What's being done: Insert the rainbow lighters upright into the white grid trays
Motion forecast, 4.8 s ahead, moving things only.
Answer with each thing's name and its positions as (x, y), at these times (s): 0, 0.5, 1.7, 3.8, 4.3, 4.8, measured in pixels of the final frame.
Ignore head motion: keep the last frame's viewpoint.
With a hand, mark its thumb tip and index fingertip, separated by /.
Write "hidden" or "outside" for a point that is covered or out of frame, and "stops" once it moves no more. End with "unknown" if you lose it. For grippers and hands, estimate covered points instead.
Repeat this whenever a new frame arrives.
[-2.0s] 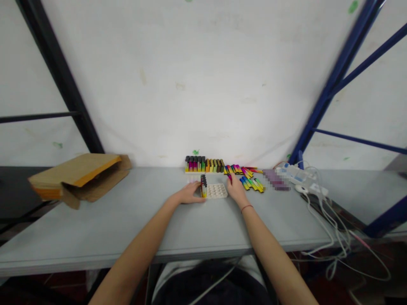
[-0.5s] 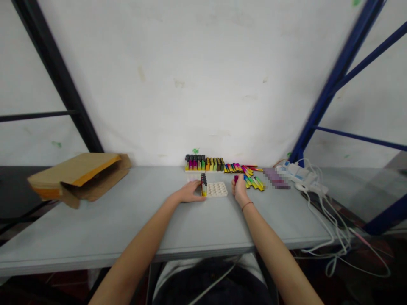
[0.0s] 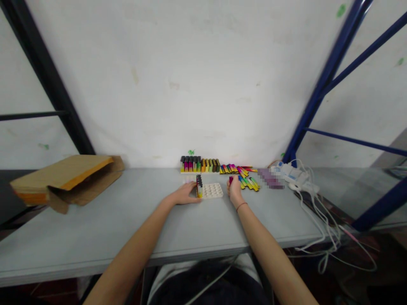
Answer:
magenta and yellow lighter: hidden (219, 176) (204, 181) stops
blue and yellow lighter: (241, 182) (241, 182) (238, 181) hidden hidden (223, 179)

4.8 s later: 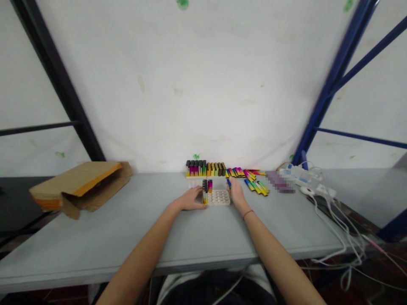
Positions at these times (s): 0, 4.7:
blue and yellow lighter: (229, 183) (210, 187)
blue and yellow lighter: (249, 185) (228, 185)

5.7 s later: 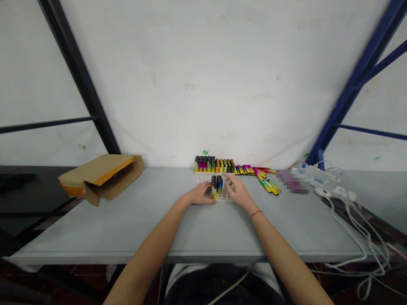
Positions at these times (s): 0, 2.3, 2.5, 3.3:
green and yellow lighter: hidden hidden (250, 180) (220, 188)

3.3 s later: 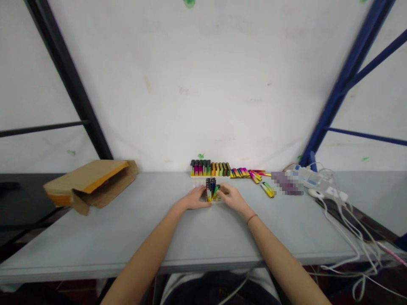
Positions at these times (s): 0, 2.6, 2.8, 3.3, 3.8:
white and yellow lighter: (266, 191) hidden (245, 186) (226, 190) (215, 194)

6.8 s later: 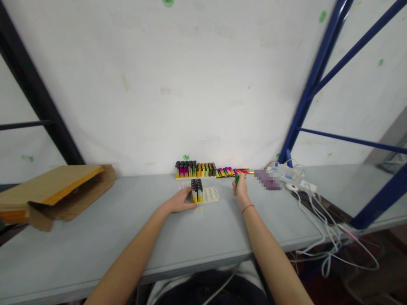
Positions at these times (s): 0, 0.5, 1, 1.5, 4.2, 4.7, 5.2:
green and yellow lighter: hidden (216, 176) (207, 188) (206, 187) (206, 187) (206, 187) hidden
magenta and yellow lighter: (239, 176) (239, 176) (239, 176) (239, 175) hidden (209, 188) (207, 190)

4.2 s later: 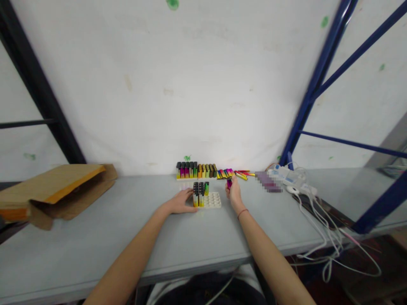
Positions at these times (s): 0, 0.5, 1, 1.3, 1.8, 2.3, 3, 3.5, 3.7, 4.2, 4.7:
red and yellow lighter: (242, 173) (242, 173) (242, 173) (242, 173) (242, 172) (240, 173) (240, 183) (233, 182) (232, 176) (227, 178) (229, 184)
red and yellow lighter: (250, 174) (250, 174) (250, 174) (250, 174) (248, 172) hidden hidden (248, 192) stops
white and yellow lighter: (242, 176) (242, 176) (242, 176) (240, 176) (239, 175) (238, 174) (239, 185) (230, 185) stops

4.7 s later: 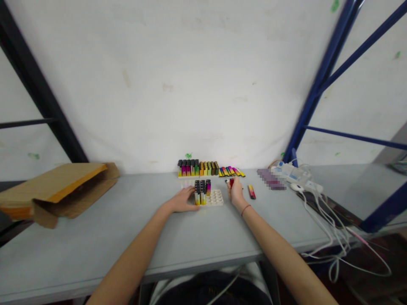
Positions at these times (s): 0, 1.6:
right hand: (233, 176)/(231, 185) (225, 177)/(223, 178)

